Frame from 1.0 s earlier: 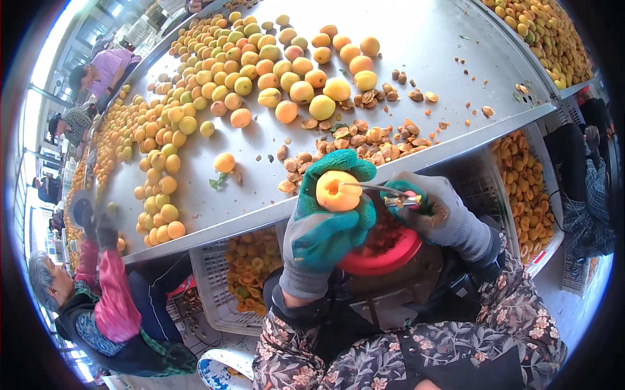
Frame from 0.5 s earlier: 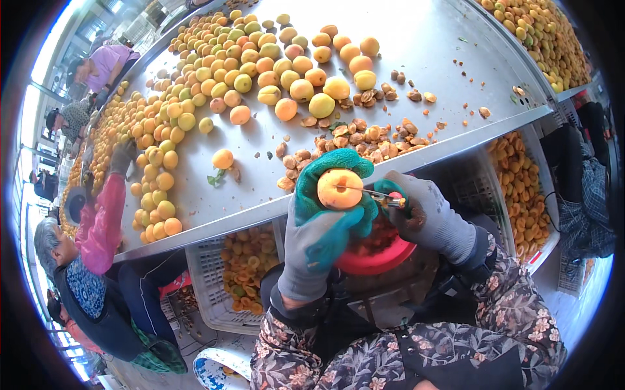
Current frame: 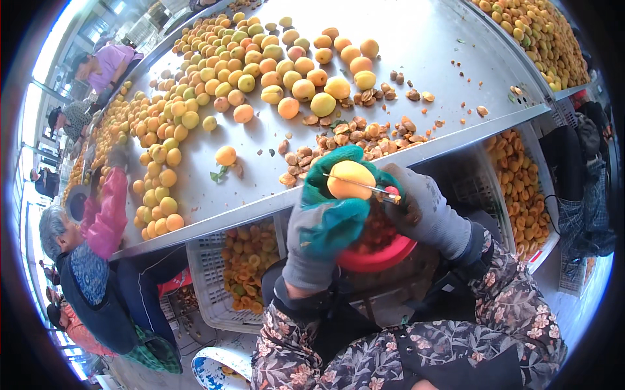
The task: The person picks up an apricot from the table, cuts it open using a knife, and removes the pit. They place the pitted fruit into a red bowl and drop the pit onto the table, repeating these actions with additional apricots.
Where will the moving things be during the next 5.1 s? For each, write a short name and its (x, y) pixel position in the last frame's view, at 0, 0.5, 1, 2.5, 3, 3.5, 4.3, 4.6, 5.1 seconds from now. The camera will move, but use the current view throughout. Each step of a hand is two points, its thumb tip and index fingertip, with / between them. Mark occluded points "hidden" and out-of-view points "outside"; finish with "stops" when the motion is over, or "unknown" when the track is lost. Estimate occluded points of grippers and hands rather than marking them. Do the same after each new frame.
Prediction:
red-handled knife with scoop end: (389, 195) (392, 191) (384, 182) (400, 175) (400, 169) (405, 260) (488, 164) (456, 189) (445, 182)
orange apricot: (351, 181) (350, 177) (344, 167) (372, 175) (364, 176) (368, 200) (366, 204) (353, 203) (351, 206)
left hand: (360, 200)/(350, 150) (356, 198)/(342, 146) (354, 182)/(346, 145) (372, 182)/(355, 157) (362, 175)/(344, 146) (373, 203)/(367, 166) (341, 164)/(387, 183) (326, 170)/(368, 177) (327, 179)/(365, 178)
right hand: (386, 203)/(382, 181) (389, 198)/(385, 175) (383, 193)/(379, 166) (381, 188)/(377, 157) (377, 183)/(371, 153) (386, 245)/(368, 222) (506, 134)/(449, 88) (417, 195)/(398, 147) (409, 206)/(398, 169)

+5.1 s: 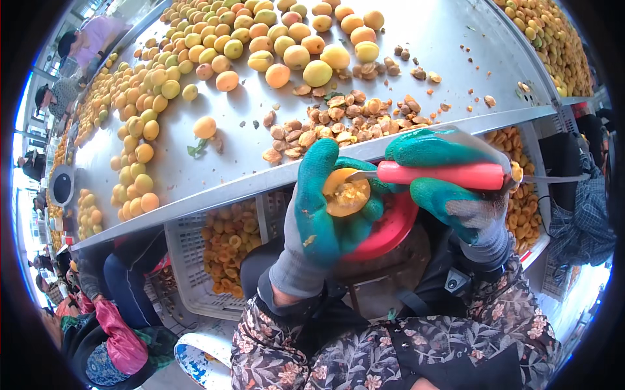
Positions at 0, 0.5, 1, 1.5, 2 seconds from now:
red-handled knife with scoop end: (464, 175) (451, 182) (445, 177) (462, 173) (428, 149)
orange apricot: (346, 192) (352, 195) (336, 177) (331, 151) (310, 151)
left hand: (319, 159)/(363, 160) (319, 158)/(357, 151) (309, 154)/(346, 139) (298, 143)/(333, 113) (289, 144)/(316, 112)
right hand: (418, 200)/(408, 153) (402, 196)/(388, 169) (397, 179)/(390, 150) (421, 166)/(410, 132) (390, 160)/(376, 131)

